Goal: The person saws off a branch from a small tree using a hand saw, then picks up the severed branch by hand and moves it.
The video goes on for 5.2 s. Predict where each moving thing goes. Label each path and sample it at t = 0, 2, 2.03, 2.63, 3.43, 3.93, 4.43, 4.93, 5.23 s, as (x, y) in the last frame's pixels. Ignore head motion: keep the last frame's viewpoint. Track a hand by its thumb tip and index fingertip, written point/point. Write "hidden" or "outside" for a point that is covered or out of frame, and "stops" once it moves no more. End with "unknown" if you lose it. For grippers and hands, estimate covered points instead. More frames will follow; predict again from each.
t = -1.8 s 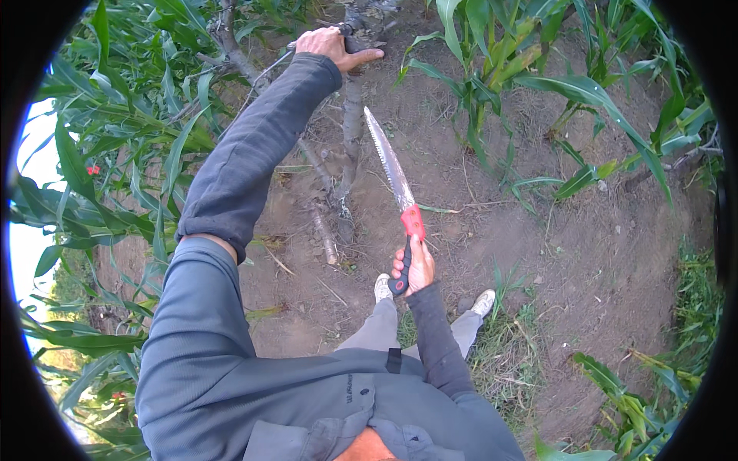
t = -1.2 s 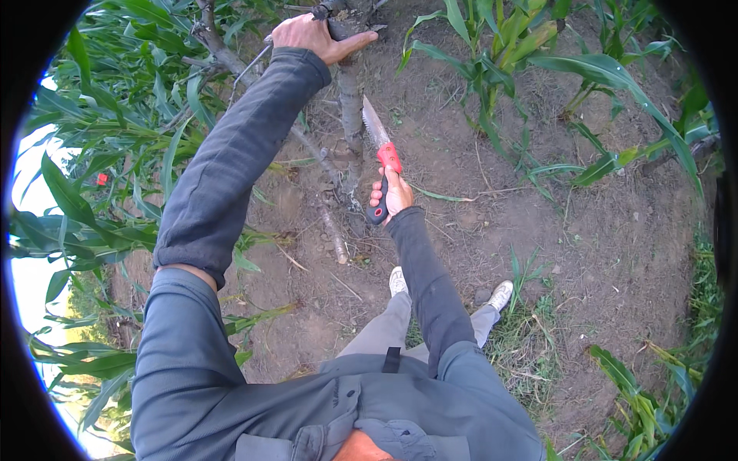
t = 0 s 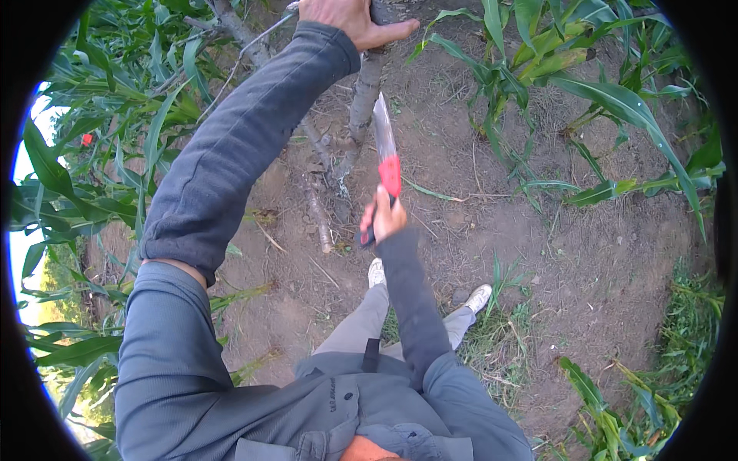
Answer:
red-handled pruning saw: (389, 159) (394, 155) (386, 160) (382, 184) (397, 189) (403, 230) (400, 186) (384, 122) (388, 175)
thick gray branch with a knotted end and twigs: (376, 23) (376, 23) (376, 23) (356, 62) (373, 55) (362, 55) stops
left hand: (409, 25)/(365, 8) (405, 20)/(348, 12) (396, 20)/(339, 13) (394, 23)/(336, 16) (415, 24)/(368, 3) (404, 24)/outside (403, 22)/(348, 12) (405, 17)/(350, 6) (405, 24)/(361, 4)
right hand: (386, 194)/(379, 206) (392, 189)/(384, 203) (386, 192)/(379, 206) (378, 225)/(373, 236) (401, 229)/(393, 244) (409, 290)/(400, 295) (405, 230)/(397, 238) (385, 152)/(381, 165) (387, 220)/(384, 226)

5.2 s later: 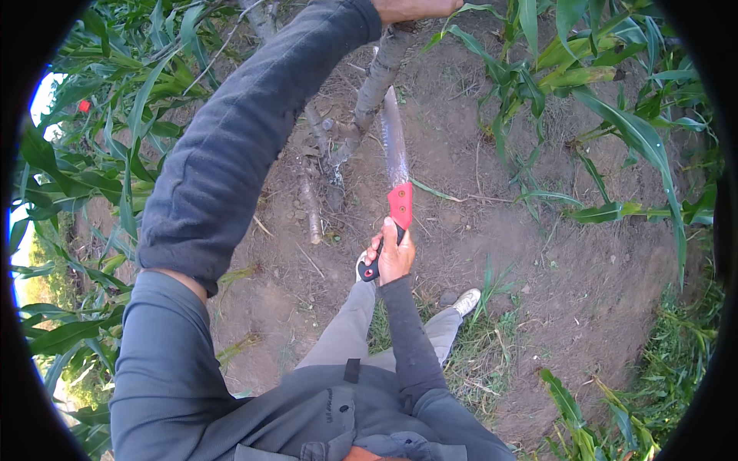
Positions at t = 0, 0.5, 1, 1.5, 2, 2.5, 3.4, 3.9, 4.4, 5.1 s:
red-handled pruning saw: (398, 171) (400, 201) (393, 204) (397, 193) (399, 191) (397, 157) (401, 129) (392, 117) (397, 140) (400, 147)
thick gray branch with a knotted end and twigs: (400, 29) (396, 31) (374, 41) (379, 28) (377, 2) outside outside outside outside outside
left hand: (453, 5)/outside (451, 7)/outside (447, 3)/outside (444, 2)/outside outside (445, 2)/outside (465, 10)/outside (463, 28)/outside (464, 22)/outside (440, 3)/outside
right hand: (391, 221)/(386, 225) (392, 257)/(387, 254) (382, 260)/(376, 266) (389, 246)/(381, 254) (394, 235)/(388, 245) (395, 202)/(389, 217) (395, 162)/(391, 177) (390, 150)/(381, 166) (391, 183)/(387, 200) (398, 183)/(395, 201)

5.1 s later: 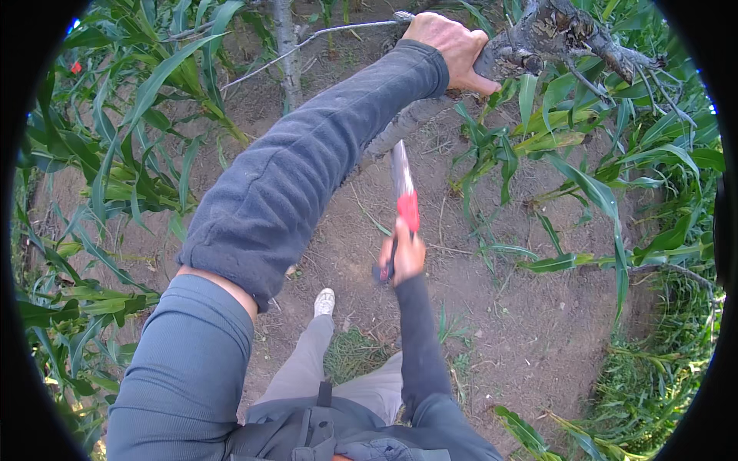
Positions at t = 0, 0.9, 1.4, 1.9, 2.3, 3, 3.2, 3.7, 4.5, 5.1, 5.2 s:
red-handled pruning saw: (406, 191) (481, 367) (457, 437) (462, 443) (444, 405) (420, 324) (406, 318) (416, 243) (416, 209) (349, 181) (359, 175)
thick gray branch with a knotted end and twigs: (476, 67) (482, 71) (487, 71) (487, 74) (472, 75) (466, 46) (446, 20) (412, 25) (415, 39) (374, 17) (370, 13)
left hand: (490, 86)/(460, 44) (491, 89)/(461, 54) (494, 90)/(471, 53) (498, 96)/(475, 58) (505, 100)/(463, 52) (487, 52)/(445, 26) (455, 28)/(430, 17) (418, 20)/(413, 22) (429, 29)/(430, 31) (388, 12)/(389, 13) (383, 9)/(381, 7)
right hand: (399, 223)/(393, 239) (424, 418)/(425, 415) (372, 457)/(374, 453) outside/(386, 457) (389, 441)/(387, 439) (383, 375)/(381, 378) (375, 364)/(375, 368) (400, 311)/(394, 314) (411, 261)/(401, 271) (353, 240)/(354, 253) (360, 236)/(361, 248)

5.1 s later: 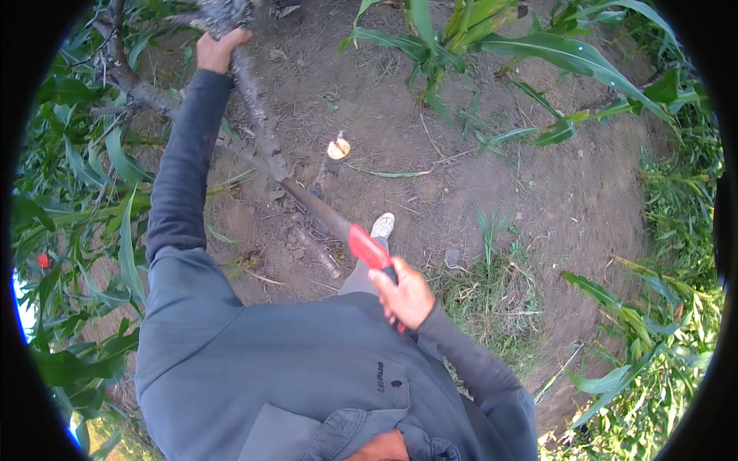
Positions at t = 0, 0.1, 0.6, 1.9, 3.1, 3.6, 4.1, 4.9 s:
red-handled pruning saw: (337, 226) (341, 216) (467, 337) (464, 412) (350, 381) (367, 395) (365, 391) (425, 389)
thick gray branch with a knotted end and twigs: (234, 48) (226, 49) (172, 168) (673, 370) (480, 441) (482, 392) outside hidden
left hand: (242, 33)/(244, 30) (234, 36)/(232, 33) (183, 149)/(167, 137) (679, 378)/(697, 351) (472, 440)/(481, 441) (474, 390)/(490, 391) outside (329, 280)/(323, 279)
right hand: (373, 277)/(379, 277) (376, 271)/(382, 271) (461, 374)/(459, 369) (445, 417)/(440, 415) (348, 376)/(338, 369) (360, 393)/(350, 388) (360, 387)/(351, 383) (418, 390)/(409, 390)

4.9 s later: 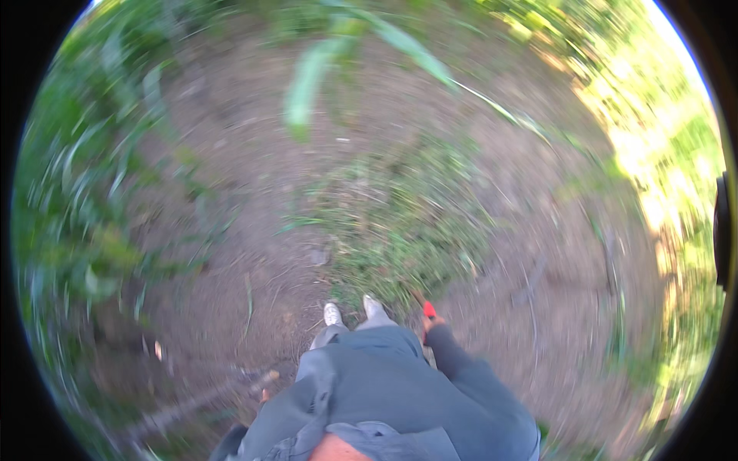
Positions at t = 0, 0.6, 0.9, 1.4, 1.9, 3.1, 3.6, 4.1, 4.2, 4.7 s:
red-handled pruning saw: (427, 307) (364, 287) (341, 278) (335, 276) (320, 264) (174, 253) (147, 312) (133, 321) stops
left hand: (256, 379)/(258, 382) (312, 380)/(316, 381) (300, 374)/(298, 374) (297, 391)/(297, 391) (201, 372)/(205, 374) (184, 360)/(190, 359) (186, 359)/(189, 358) (84, 367)/(84, 383) (68, 362)/(67, 383) (58, 373)/(58, 379)
right hand: (422, 317)/(426, 325) (377, 292)/(382, 290) (329, 288)/(333, 285) (352, 289)/(356, 286) (333, 276)/(339, 269) (181, 245)/(183, 240) (148, 299)/(151, 294) (137, 315)/(140, 311) stops

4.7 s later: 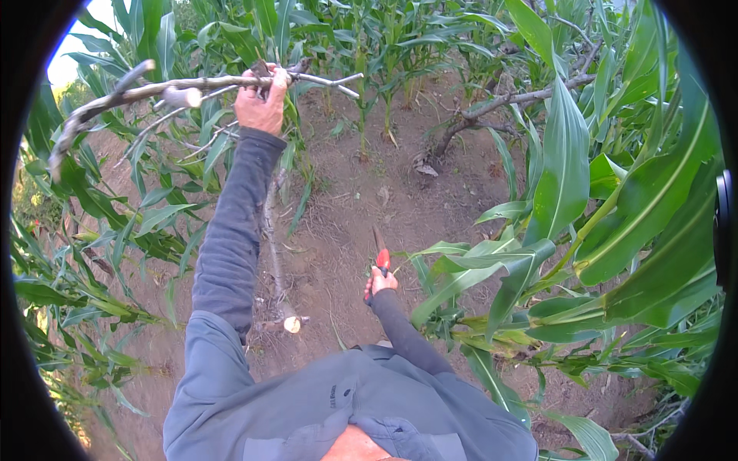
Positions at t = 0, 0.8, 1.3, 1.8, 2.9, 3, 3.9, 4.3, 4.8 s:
red-handled pruning saw: (381, 252) (424, 188) (397, 180) (363, 164) (344, 135) (342, 130) (341, 112) (331, 102) (333, 97)
left hand: (284, 73)/(276, 67) (239, 90)/(242, 81) (255, 94)/(241, 88) (259, 158)/(228, 157) (317, 54)/(314, 62) (302, 65)/(300, 79) (280, 86)/(288, 110) (279, 86)/(287, 108) (283, 75)/(289, 105)
right hand: (375, 267)/(376, 273) (417, 197)/(419, 202) (403, 187)/(406, 191) (382, 161)/(385, 162) (362, 119)/(361, 120) (360, 115)/(359, 117) (363, 91)/(361, 100) (360, 84)/(359, 98) (363, 84)/(357, 99)

